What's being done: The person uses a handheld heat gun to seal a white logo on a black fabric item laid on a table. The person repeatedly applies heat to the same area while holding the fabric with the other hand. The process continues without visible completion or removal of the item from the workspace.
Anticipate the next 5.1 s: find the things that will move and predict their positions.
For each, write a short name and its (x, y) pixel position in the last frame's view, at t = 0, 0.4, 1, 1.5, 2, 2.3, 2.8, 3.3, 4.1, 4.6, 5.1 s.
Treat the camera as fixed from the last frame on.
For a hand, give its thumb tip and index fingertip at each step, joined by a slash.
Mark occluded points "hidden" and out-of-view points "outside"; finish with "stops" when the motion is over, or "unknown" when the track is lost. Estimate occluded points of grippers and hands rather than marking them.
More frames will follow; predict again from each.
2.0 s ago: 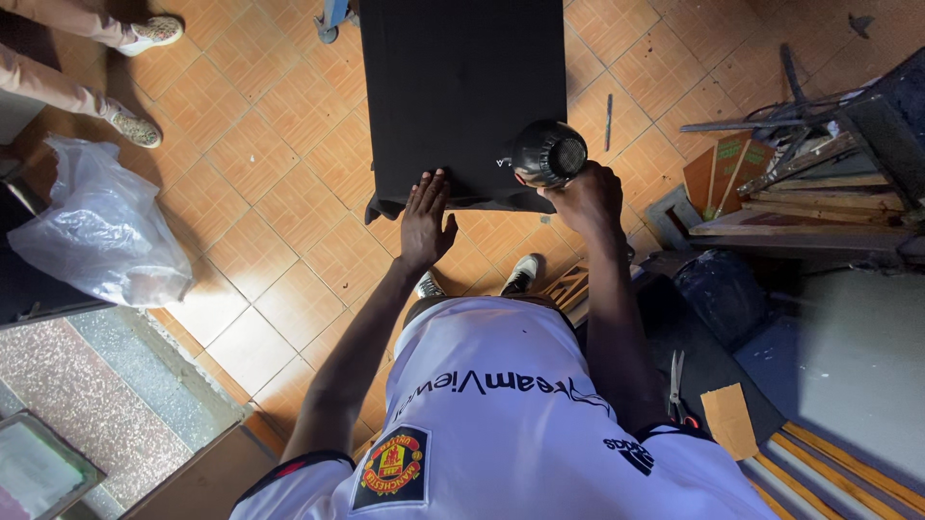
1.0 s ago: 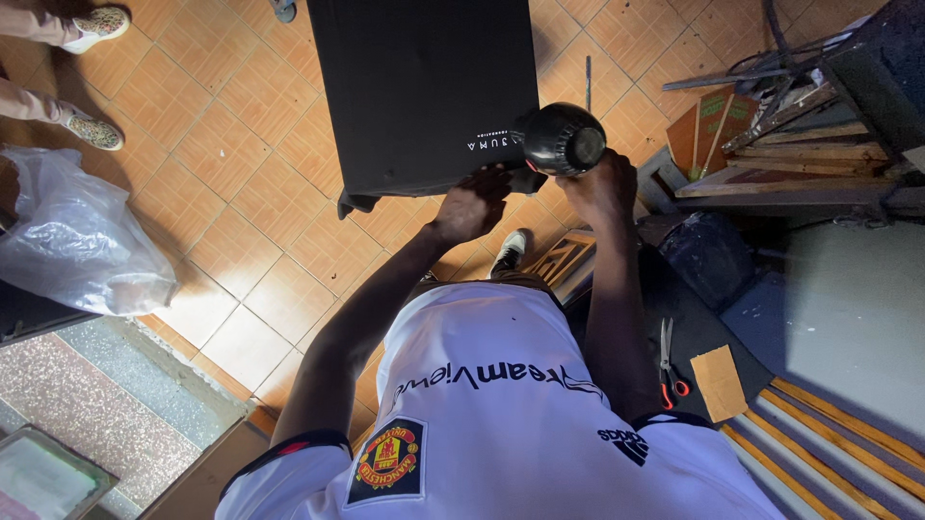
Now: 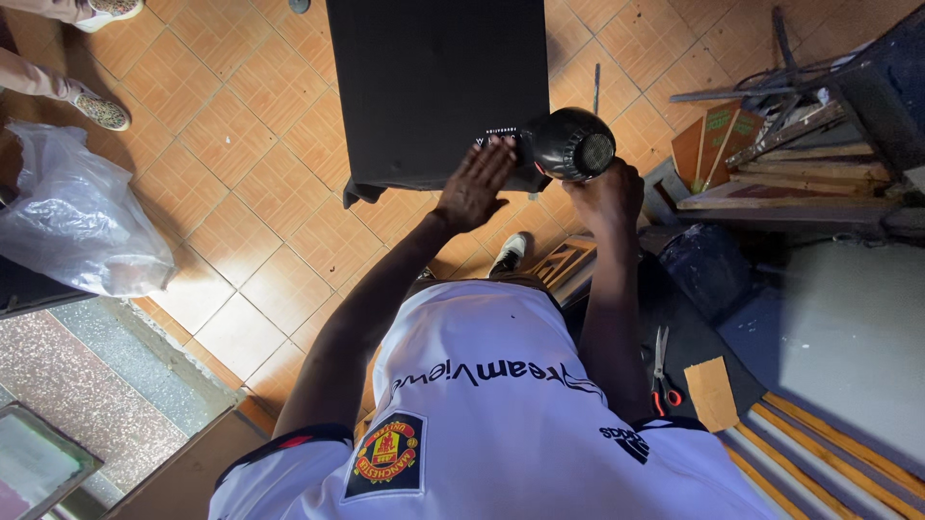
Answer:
black hair dryer (heat gun): (569, 146) (527, 148) (572, 145) (511, 164) (503, 163) (541, 145) (499, 158) (468, 177) (568, 121) (504, 146) (512, 155)
black T-shirt with white logo on platen: (439, 90) (439, 90) (439, 90) (439, 90) (439, 90) (407, 92) (178, 82) (4, 43) hidden hidden hidden
black T-shirt with white logo on platen: hidden hidden hidden hidden hidden hidden outside (678, 9) (456, 72) (412, 90) (412, 90)
left hand: (507, 206)/(516, 153) (422, 196)/(409, 165) (504, 214)/(504, 162) (411, 186)/(390, 158) (433, 190)/(426, 160) (430, 184)/(393, 145) (424, 162)/(457, 163) (389, 153)/(419, 148) (477, 175)/(454, 151) (434, 177)/(418, 159) (427, 175)/(402, 149)
right hand: (569, 176)/(590, 181) (510, 172)/(538, 174) (569, 175)/(583, 176) (513, 187)/(530, 189) (502, 191)/(514, 187) (540, 180)/(555, 176) (472, 183)/(485, 173) (445, 221)/(459, 192) (557, 158)/(576, 160) (508, 179)/(529, 176) (514, 189)/(530, 188)

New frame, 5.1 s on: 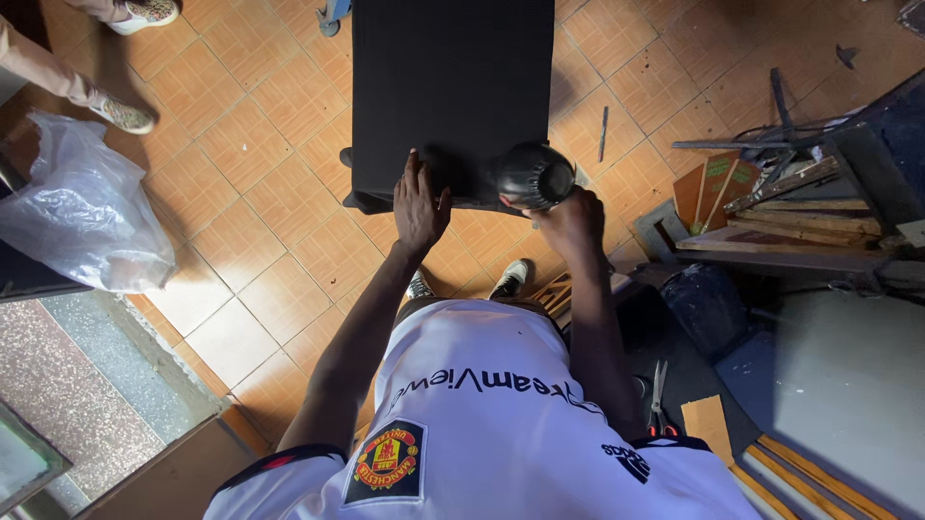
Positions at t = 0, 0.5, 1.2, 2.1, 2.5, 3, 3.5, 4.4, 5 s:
black hair dryer (heat gun): (535, 176) (543, 173) (570, 169) (547, 167) (576, 171) (525, 166) (572, 170) (577, 169) (537, 168)
black T-shirt with white logo on platen: (451, 98) (451, 98) (451, 98) (451, 98) (451, 98) (451, 98) (451, 98) (451, 98) (426, 108)
left hand: (449, 190)/(428, 164) (450, 191)/(428, 163) (450, 192)/(434, 172) (441, 190)/(430, 169) (438, 188)/(430, 174) (437, 211)/(436, 185) (474, 191)/(455, 152) (445, 182)/(425, 155) (442, 203)/(444, 188)
right hand: (535, 208)/(549, 209) (544, 204)/(561, 206) (563, 200)/(586, 197) (548, 201)/(564, 197) (571, 207)/(588, 204) (528, 198)/(535, 189) (567, 206)/(585, 206) (573, 205)/(588, 206) (539, 199)/(548, 200)

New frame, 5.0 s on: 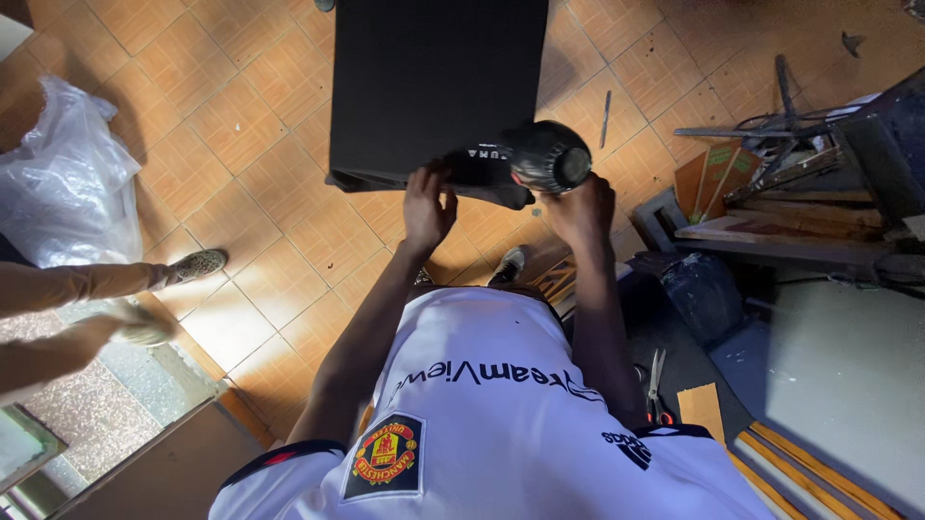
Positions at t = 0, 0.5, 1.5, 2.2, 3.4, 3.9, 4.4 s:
black hair dryer (heat gun): (548, 156) (513, 170) (557, 178) (558, 158) (553, 162) (581, 160) (580, 154)
black T-shirt with white logo on platen: (437, 91) (219, 48) hidden hidden hidden hidden hidden
black T-shirt with white logo on platen: hidden (833, 1) (543, 69) (475, 82) (461, 87) stops
left hand: (448, 190)/(450, 174) (451, 168)/(475, 176) (487, 146)/(517, 159) (468, 181)/(469, 173) (454, 188)/(452, 178) stops
right hand: (549, 189)/(558, 190) (493, 207)/(504, 198) (545, 204)/(564, 199) (558, 191)/(570, 190) (552, 197)/(568, 198) (581, 196)/(595, 200) (578, 191)/(590, 194)

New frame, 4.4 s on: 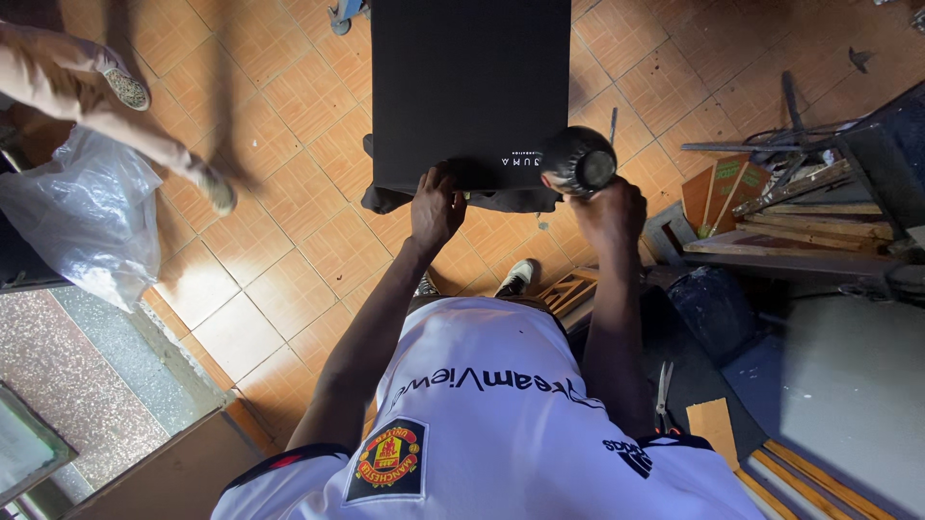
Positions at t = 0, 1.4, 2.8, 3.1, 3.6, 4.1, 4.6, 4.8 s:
black hair dryer (heat gun): (578, 160) (569, 159) (544, 160) (544, 156) (577, 166) (531, 184) (569, 174) (567, 177)
left hand: (458, 193)/(456, 189) (486, 187)/(472, 152) (457, 182)/(429, 149) (452, 188)/(430, 156) (519, 211)/(508, 192) (453, 183)/(436, 159) (442, 179)/(422, 150) (451, 174)/(437, 142)
right hand: (576, 196)/(589, 199) (568, 194)/(581, 196) (540, 196)/(556, 195) (540, 193)/(558, 191) (574, 204)/(588, 205) (530, 215)/(541, 211) (570, 208)/(587, 210) (566, 211)/(576, 210)

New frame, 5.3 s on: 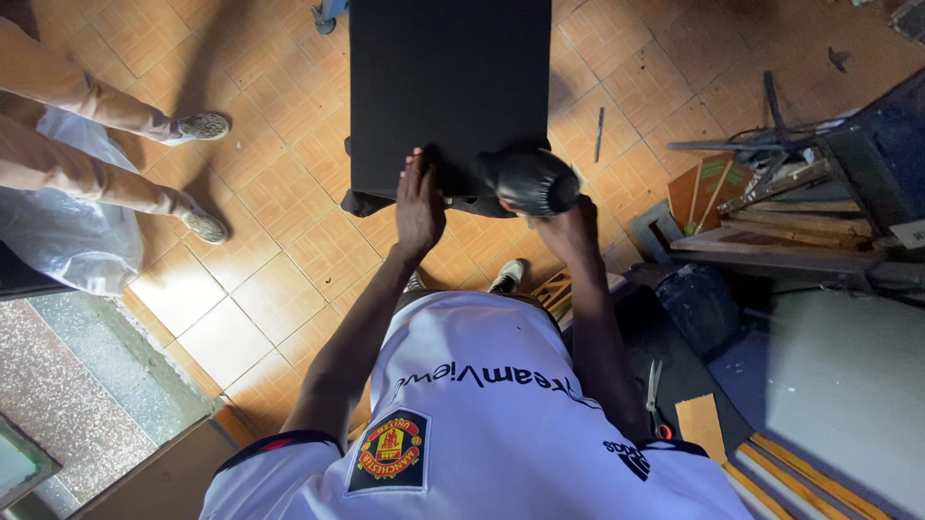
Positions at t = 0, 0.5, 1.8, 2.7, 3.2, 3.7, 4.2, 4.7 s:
black hair dryer (heat gun): (535, 181) (592, 184) (496, 190) (446, 205) (527, 212) (570, 221) (592, 204) (641, 192)
black T-shirt with white logo on platen: (449, 98) (449, 98) (384, 95) outside outside hidden hidden hidden
black T-shirt with white logo on platen: hidden hidden hidden (744, 55) (678, 46) (584, 75) (546, 94) (519, 101)
left hand: (442, 192)/(435, 167) (514, 198)/(496, 153) (406, 195)/(405, 184) (395, 181)/(411, 173) (479, 185)/(498, 171) (526, 199)/(529, 210) (517, 225)/(510, 198) (498, 222)/(484, 188)
right hand: (533, 209)/(539, 210) (582, 213)/(592, 208) (491, 224)/(507, 211) (444, 239)/(428, 228) (502, 228)/(504, 210) (554, 236)/(558, 225) (580, 232)/(593, 210) (625, 226)/(646, 218)

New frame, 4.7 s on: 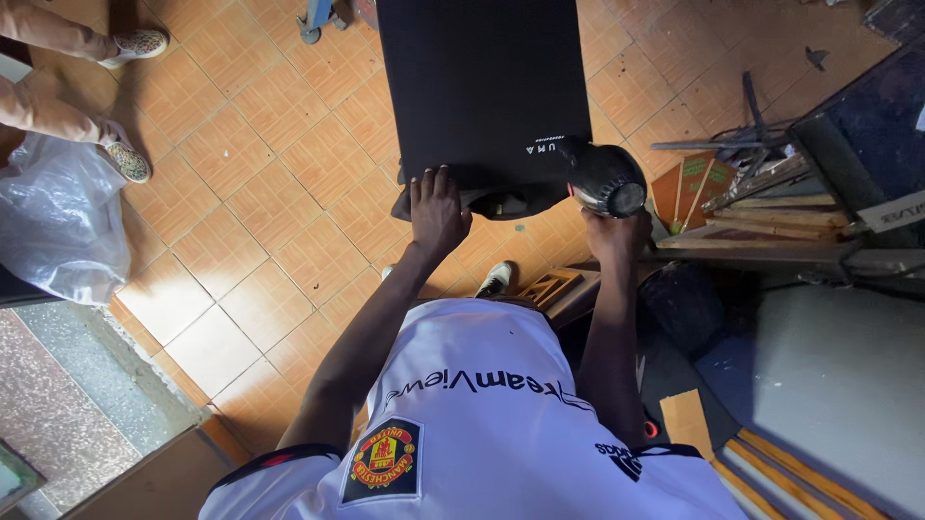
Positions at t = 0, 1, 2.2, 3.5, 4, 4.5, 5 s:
black hair dryer (heat gun): (604, 179) (543, 171) (539, 169) (533, 170) (501, 175) (523, 161) (469, 173)
black T-shirt with white logo on platen: (486, 95) (425, 102) stops
left hand: (466, 213)/(451, 180) (447, 215)/(441, 170) (427, 210)/(413, 167) (398, 195)/(395, 167) (397, 196)/(395, 167) (467, 207)/(467, 161) (382, 194)/(375, 170)
right hand: (589, 213)/(610, 205) (543, 199)/(552, 198) (537, 202)/(551, 200) (538, 206)/(549, 201) (500, 205)/(512, 204) (521, 194)/(534, 189) (459, 200)/(480, 194)

